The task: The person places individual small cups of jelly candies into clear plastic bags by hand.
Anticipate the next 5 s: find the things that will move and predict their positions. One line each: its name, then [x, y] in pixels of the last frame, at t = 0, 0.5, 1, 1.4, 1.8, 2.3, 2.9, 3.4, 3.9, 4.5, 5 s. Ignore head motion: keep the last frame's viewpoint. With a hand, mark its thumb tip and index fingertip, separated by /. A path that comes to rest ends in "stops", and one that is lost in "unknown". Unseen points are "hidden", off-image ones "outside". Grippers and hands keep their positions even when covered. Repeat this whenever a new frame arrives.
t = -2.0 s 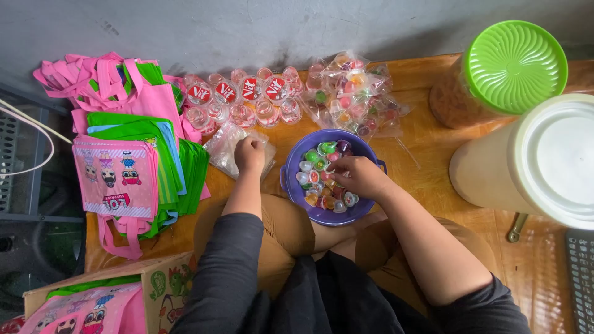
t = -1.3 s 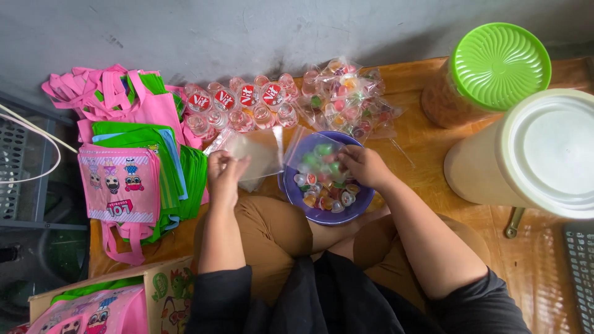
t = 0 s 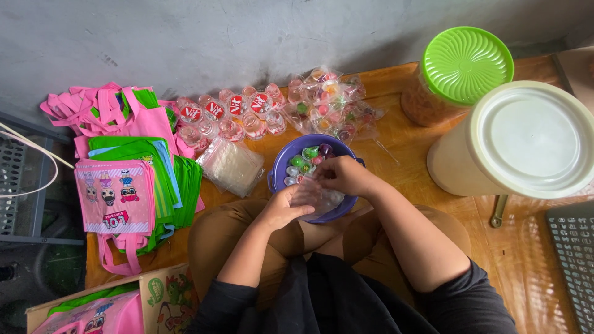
clear zip bag: [314, 195] [302, 192] [300, 185] [297, 172] [296, 190] [280, 184] [284, 185] [279, 183] [288, 187] [277, 185] [291, 186]
red jelly cup: hidden hidden hidden hidden hidden hidden hidden hidden [282, 187] [282, 201] [290, 205]
left hand: [318, 210]/[318, 188] [301, 188]/[293, 198] [289, 178]/[278, 185] [283, 178]/[264, 159] [307, 192]/[295, 166] [284, 181]/[277, 159] [298, 184]/[292, 165] [288, 179]/[277, 159] [307, 194]/[297, 172] [289, 179]/[280, 164] [303, 190]/[293, 172]
right hand: [318, 184]/[318, 179] [310, 180]/[312, 167] [321, 167]/[322, 165] [328, 158]/[328, 164] [314, 158]/[309, 165] [326, 201]/[325, 200] [307, 159]/[303, 151] [312, 210]/[315, 206] [288, 167]/[282, 154] [306, 206]/[308, 200] [312, 155]/[313, 152]

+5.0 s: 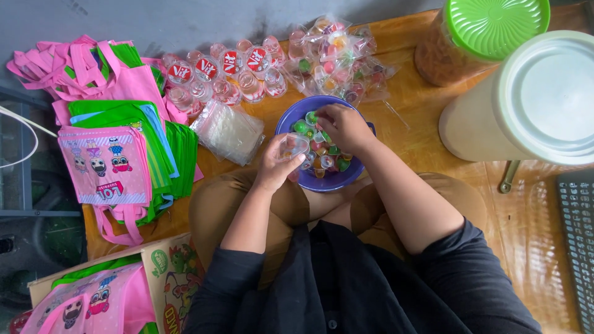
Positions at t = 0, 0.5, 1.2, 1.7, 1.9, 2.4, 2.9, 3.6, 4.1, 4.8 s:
clear zip bag: [294, 154] [285, 154] [292, 151] [297, 151] [303, 150] [297, 146] [296, 148] [296, 147] [295, 147] [307, 133]
orange jelly cup: hidden [291, 166] hidden hidden hidden [300, 160] hidden hidden [290, 160] [311, 152]
green jelly cup: hidden hidden [296, 156] [305, 159] [310, 157] [304, 148] [295, 153] [300, 151] [299, 148] [320, 138]
left hand: [307, 158]/[296, 139] [295, 150]/[286, 132] [311, 167]/[287, 140] [315, 165]/[285, 130] [311, 156]/[308, 148] [286, 141]/[287, 135] [289, 145]/[288, 142] [289, 146]/[288, 143] [279, 142]/[281, 141] [262, 133]/[270, 133]
right hand: [317, 120]/[318, 116] [313, 167]/[321, 164] [293, 177]/[289, 154] [314, 152]/[312, 151] [322, 147]/[315, 142] [318, 137]/[318, 131] [303, 150]/[302, 134] [298, 145]/[299, 144] [301, 142]/[303, 140] [318, 115]/[321, 117]

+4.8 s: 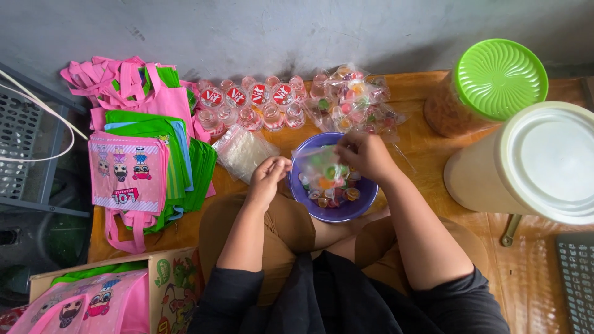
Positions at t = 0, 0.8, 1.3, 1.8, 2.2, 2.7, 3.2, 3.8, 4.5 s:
clear zip bag: [320, 165] [349, 69] stops
clear zip bag: hidden hidden [309, 167] [309, 186] [311, 179] [320, 170] [322, 171] [327, 203] [279, 181]
green jelly cup: [331, 172] [347, 67] stops
left hand: [282, 160]/[288, 161] [260, 164]/[257, 157] [299, 172]/[304, 168] [315, 199]/[307, 177] [299, 183]/[287, 190] [300, 182]/[295, 183] [294, 180]/[289, 176] [299, 198]/[297, 165] [290, 173]/[282, 150]
right hand: [336, 151]/[339, 152] [339, 174]/[336, 163] [313, 180]/[311, 155] [318, 181]/[312, 170] [333, 170]/[334, 166] [340, 167]/[340, 155] [341, 176]/[342, 167] [337, 195]/[337, 192] [323, 200]/[318, 194]

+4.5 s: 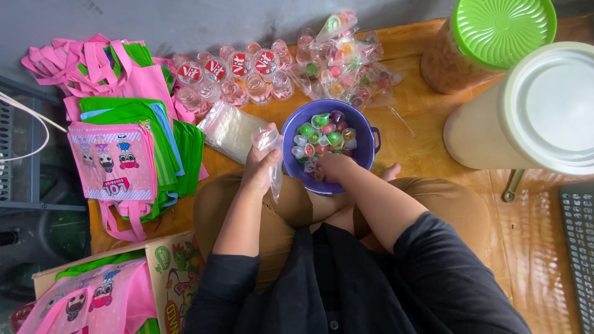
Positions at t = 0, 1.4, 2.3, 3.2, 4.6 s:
clear zip bag: [271, 160] [289, 158] [286, 161] [286, 163] [287, 165]
red jelly cup: hidden [314, 131] [295, 179] hidden hidden
left hand: [282, 150]/[271, 126] [301, 159]/[290, 134] [294, 157]/[287, 139] [298, 162]/[290, 142] [288, 157]/[290, 141]
right hand: [321, 174]/[316, 168] [307, 139]/[309, 126] [316, 152]/[311, 152] [346, 142]/[340, 135] [339, 158]/[335, 139]

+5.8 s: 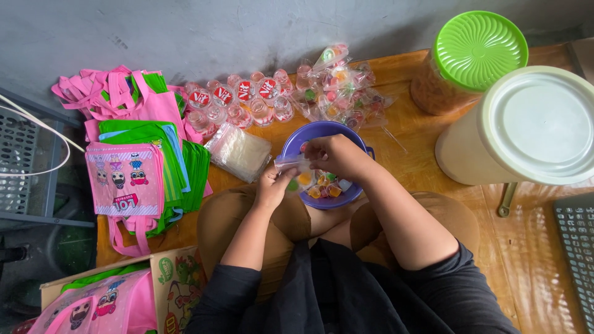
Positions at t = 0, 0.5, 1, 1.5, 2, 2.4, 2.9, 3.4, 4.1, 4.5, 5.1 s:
clear zip bag: [295, 173] [295, 171] [295, 173] [296, 176] [286, 169] [342, 84] [355, 55] stops
clear zip bag: hidden hidden hidden hidden hidden hidden hidden hidden hidden [231, 134] [290, 147]
green jelly cup: [291, 185] [285, 183] [283, 180] [281, 178] [279, 175] [339, 72] hidden hidden hidden hidden hidden
orange jelly cup: [304, 178] [297, 178] [295, 180] [298, 180] [292, 174] [321, 121] [356, 55] stops
left hand: [297, 167]/[299, 163] [283, 164]/[287, 158] [287, 167]/[287, 163] [292, 168]/[292, 167] [266, 159]/[268, 161] [244, 144]/[242, 141] [261, 161]/[249, 152] [255, 160]/[254, 162] [248, 153]/[248, 156] [229, 133]/[226, 131] [273, 153]/[272, 150]
right hand: [312, 166]/[308, 158] [316, 165]/[319, 160] [309, 173]/[310, 158] [294, 168]/[297, 167] [301, 161]/[308, 162] [350, 95]/[353, 94] [335, 139]/[335, 130] [333, 147]/[332, 139] [330, 149]/[330, 140] [326, 146]/[327, 137] [309, 146]/[313, 149]

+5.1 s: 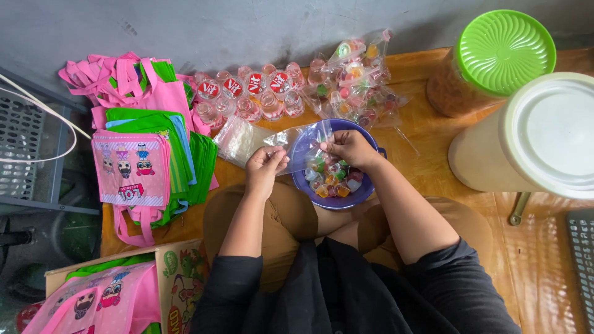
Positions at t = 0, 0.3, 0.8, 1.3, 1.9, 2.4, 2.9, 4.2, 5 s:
clear zip bag: [299, 146] [303, 151] [301, 150] [313, 150] [317, 158] [299, 183] [289, 150] [278, 153] [298, 157]
white jelly cup: hidden hidden hidden [356, 187] [356, 187] hidden hidden [287, 167] hidden
left hand: [281, 152]/[280, 148] [279, 148]/[278, 160] [277, 149]/[273, 158] [292, 161]/[293, 151] [258, 152]/[295, 142] [318, 179]/[319, 150] [301, 153]/[285, 127] [278, 139]/[267, 126] [308, 162]/[297, 136]
right hand: [319, 147]/[322, 150] [316, 152]/[325, 156] [328, 143]/[328, 141] [340, 142]/[341, 141] [346, 149]/[343, 144] [316, 171]/[305, 164] [344, 184]/[340, 181] [348, 188]/[348, 184] [345, 158]/[335, 150]

